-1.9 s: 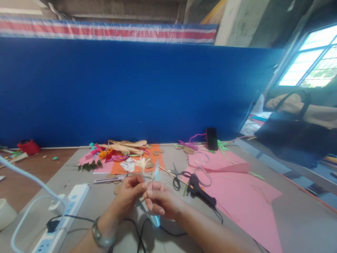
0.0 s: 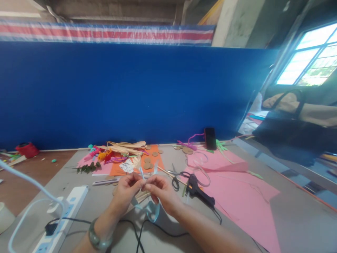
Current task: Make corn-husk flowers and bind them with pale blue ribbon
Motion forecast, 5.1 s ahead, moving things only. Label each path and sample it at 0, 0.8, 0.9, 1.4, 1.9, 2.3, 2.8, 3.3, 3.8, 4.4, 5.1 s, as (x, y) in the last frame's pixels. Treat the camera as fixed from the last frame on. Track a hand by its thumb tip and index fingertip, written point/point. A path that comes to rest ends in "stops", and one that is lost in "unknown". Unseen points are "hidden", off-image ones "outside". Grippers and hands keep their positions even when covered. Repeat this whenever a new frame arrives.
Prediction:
corn-husk flower on a stem: (140, 169) (139, 169) (140, 169) (142, 168) (142, 168) (142, 168) (142, 167) (141, 168) (137, 164) (149, 159) (147, 158)
pale blue ribbon: (152, 209) (153, 208) (153, 208) (153, 208) (153, 208) (153, 209) (152, 209) (152, 207) (152, 202) (159, 203) (157, 202)
left hand: (145, 180)/(140, 184) (147, 181)/(143, 186) (147, 182)/(143, 185) (147, 182)/(146, 183) (147, 182)/(145, 181) (147, 182)/(144, 184) (146, 179)/(144, 183) (146, 183)/(144, 184) (144, 178)/(141, 178) (153, 168)/(152, 170) (147, 169)/(148, 168)
right hand: (145, 185)/(146, 185) (146, 181)/(149, 183) (147, 180)/(149, 183) (148, 180)/(148, 184) (149, 180)/(150, 184) (147, 180)/(149, 186) (148, 180)/(149, 186) (148, 182)/(150, 181) (148, 182)/(149, 182) (153, 174)/(153, 175) (154, 173)/(154, 178)

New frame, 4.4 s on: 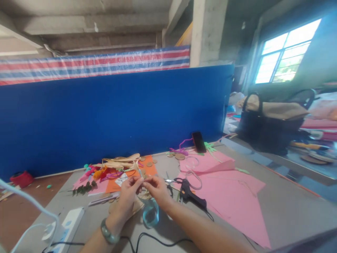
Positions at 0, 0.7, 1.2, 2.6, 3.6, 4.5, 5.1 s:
corn-husk flower on a stem: (139, 169) (137, 169) (137, 171) (138, 176) (139, 176) (141, 175) (138, 177)
left hand: (143, 178)/(143, 180) (138, 180)/(140, 178) (139, 181)/(138, 182) (140, 187)/(142, 187) (142, 186)/(140, 189) (144, 190)/(142, 189) (143, 190)/(139, 189)
right hand: (143, 183)/(144, 185) (144, 182)/(145, 188) (142, 183)/(142, 184) (143, 187)/(147, 191) (144, 189)/(146, 191) (144, 188)/(149, 190) (143, 191)/(147, 192)

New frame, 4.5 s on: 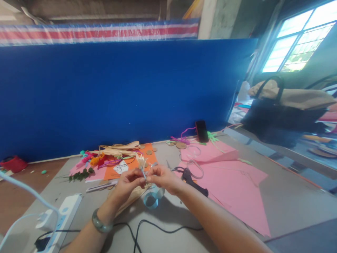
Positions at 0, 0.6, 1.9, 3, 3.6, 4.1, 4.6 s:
corn-husk flower on a stem: (142, 164) (138, 166) (135, 167) (138, 166) (140, 164) (137, 163) (134, 165)
left hand: (145, 179)/(143, 178) (144, 179)/(139, 179) (145, 174)/(141, 178) stops

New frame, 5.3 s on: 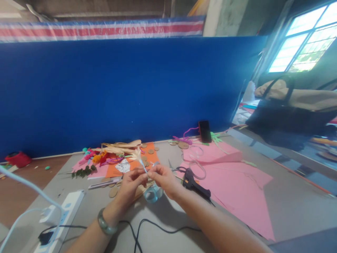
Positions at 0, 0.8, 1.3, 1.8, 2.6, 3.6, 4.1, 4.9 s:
pale blue ribbon: (153, 193) (151, 193) (152, 191) (152, 193) (153, 193) (153, 199) (153, 205) (161, 206)
left hand: (146, 176)/(146, 175) (144, 170)/(142, 173) (141, 167)/(140, 170) (144, 172)/(142, 172) (145, 172)/(143, 174) (145, 171)/(141, 174) (144, 173)/(138, 175) (145, 174)/(142, 175)

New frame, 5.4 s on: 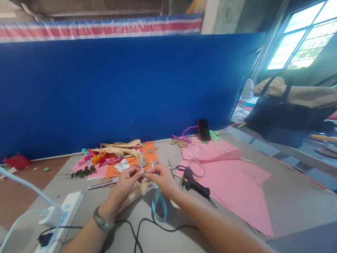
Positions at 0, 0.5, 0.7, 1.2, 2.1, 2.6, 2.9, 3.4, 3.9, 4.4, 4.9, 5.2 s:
corn-husk flower on a stem: (139, 160) (138, 159) (138, 159) (144, 155) (146, 159) (144, 161) (143, 161) (144, 160) (141, 161) (139, 160) (134, 159) (132, 160)
pale blue ribbon: (159, 204) (160, 204) (159, 203) (157, 200) (149, 201) (148, 200) (149, 201) (151, 202) (151, 202) (149, 202) (148, 202) (150, 199)
left hand: (144, 171)/(143, 176) (145, 172)/(143, 175) (145, 171)/(143, 173) (148, 174)/(148, 168) (147, 179)/(144, 173) (146, 181)/(141, 176) (146, 181)/(140, 175) (143, 179)/(145, 172) (143, 180)/(144, 176) (141, 177)/(141, 177) (140, 174)/(137, 175) (139, 176)/(136, 175)
right hand: (146, 174)/(148, 176) (146, 175)/(148, 176) (146, 174)/(149, 176) (148, 171)/(153, 173) (147, 173)/(150, 174) (144, 176)/(151, 171) (143, 177)/(150, 172) (145, 175)/(151, 169) (144, 178)/(150, 169) (144, 178)/(148, 170) (144, 177)/(147, 171) (147, 180)/(148, 175)

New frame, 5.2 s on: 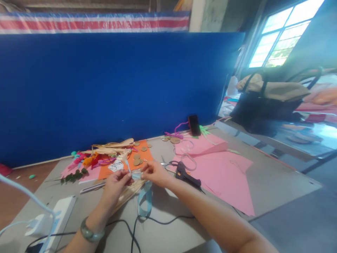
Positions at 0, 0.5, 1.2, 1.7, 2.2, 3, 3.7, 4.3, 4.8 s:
corn-husk flower on a stem: (125, 159) (121, 159) (129, 162) (130, 164) stops
pale blue ribbon: (145, 196) (143, 199) (160, 214) (152, 218) (146, 224) stops
black hot glue gun: (185, 176) (185, 176) (182, 174) (173, 173) (151, 184) (149, 183) (148, 184) (148, 185) hidden
left hand: (133, 174)/(130, 174) (128, 171)/(126, 171) (134, 177)/(132, 175) (137, 179)/(135, 179) stops
right hand: (141, 177)/(142, 173) (162, 185)/(156, 189) (190, 182)/(185, 172) (171, 180)/(176, 187) (151, 191)/(164, 208) (149, 190)/(161, 205) (149, 190)/(161, 206) (150, 190)/(157, 202) unknown

